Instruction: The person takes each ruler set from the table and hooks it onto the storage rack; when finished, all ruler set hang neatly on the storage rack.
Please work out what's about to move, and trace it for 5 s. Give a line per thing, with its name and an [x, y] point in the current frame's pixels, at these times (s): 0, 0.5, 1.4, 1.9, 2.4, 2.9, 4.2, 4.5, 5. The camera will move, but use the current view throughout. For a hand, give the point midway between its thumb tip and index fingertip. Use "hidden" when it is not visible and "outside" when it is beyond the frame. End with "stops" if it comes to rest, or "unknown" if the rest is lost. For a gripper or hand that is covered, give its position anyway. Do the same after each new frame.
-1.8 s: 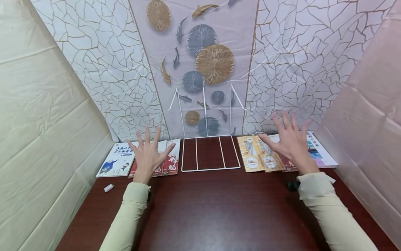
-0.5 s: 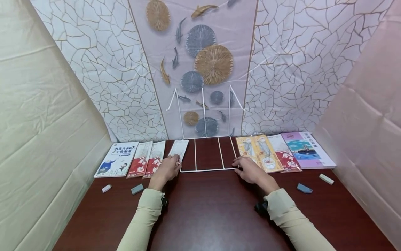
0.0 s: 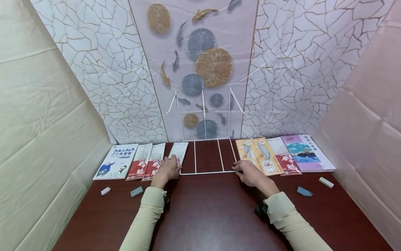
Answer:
red and clear ruler set: [176, 158] [177, 159] [178, 145] [175, 139] [171, 140] [173, 137] [176, 120] stops
left hand: [182, 162] [181, 156] [179, 146] [177, 142] [173, 142] [174, 138] [172, 142] [166, 159] [172, 165]

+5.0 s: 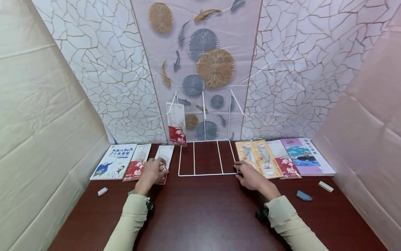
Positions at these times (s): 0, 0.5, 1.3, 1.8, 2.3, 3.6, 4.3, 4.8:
red and clear ruler set: [162, 163] [166, 163] [151, 139] [167, 143] [169, 143] [172, 135] [175, 132] [174, 132]
left hand: [171, 166] [169, 161] [159, 141] [173, 143] [174, 144] [176, 138] [175, 142] [147, 155]

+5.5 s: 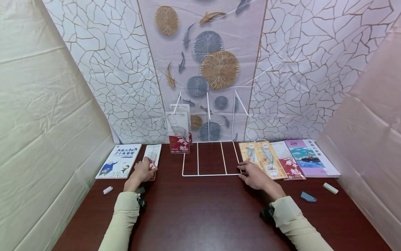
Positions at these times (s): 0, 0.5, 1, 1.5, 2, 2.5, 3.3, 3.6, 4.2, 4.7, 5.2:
red and clear ruler set: [150, 162] [151, 159] [147, 139] [168, 139] [208, 149] [210, 148] [209, 135] [210, 129] stops
left hand: [158, 165] [148, 156] [150, 140] [171, 141] [208, 150] [211, 149] [211, 135] [212, 132] [209, 155] [191, 168] [190, 169]
right hand: [242, 169] [241, 169] [242, 168] [242, 169] [243, 169] [243, 169] [243, 168] [243, 169] [242, 169] [255, 155] [257, 159]

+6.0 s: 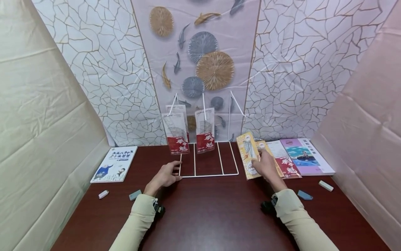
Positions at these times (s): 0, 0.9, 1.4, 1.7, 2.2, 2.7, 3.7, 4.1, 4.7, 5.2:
yellow ruler set: [249, 155] [245, 149] [246, 143] [242, 138] [236, 132] [238, 129] stops
yellow ruler set: [268, 155] [268, 155] [268, 155] [268, 155] [268, 155] [265, 160] [266, 159] [264, 146] [268, 135] [248, 142]
right hand: [259, 153] [255, 151] [256, 145] [251, 141] [245, 134] [267, 148] [271, 151] [269, 142] [269, 136] [253, 142]

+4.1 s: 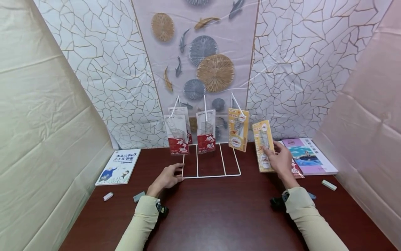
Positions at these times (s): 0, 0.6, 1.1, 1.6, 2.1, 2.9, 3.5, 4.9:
yellow ruler set: [264, 146] [268, 134] [249, 142] [246, 144] [242, 139] [243, 135] [239, 132] [239, 132]
red and clear ruler set: [292, 163] [292, 163] [292, 163] [292, 163] [292, 163] [292, 163] [278, 156] [273, 124]
right hand: [270, 142] [270, 135] [254, 142] [251, 144] [247, 139] [254, 144] [272, 156] [283, 124]

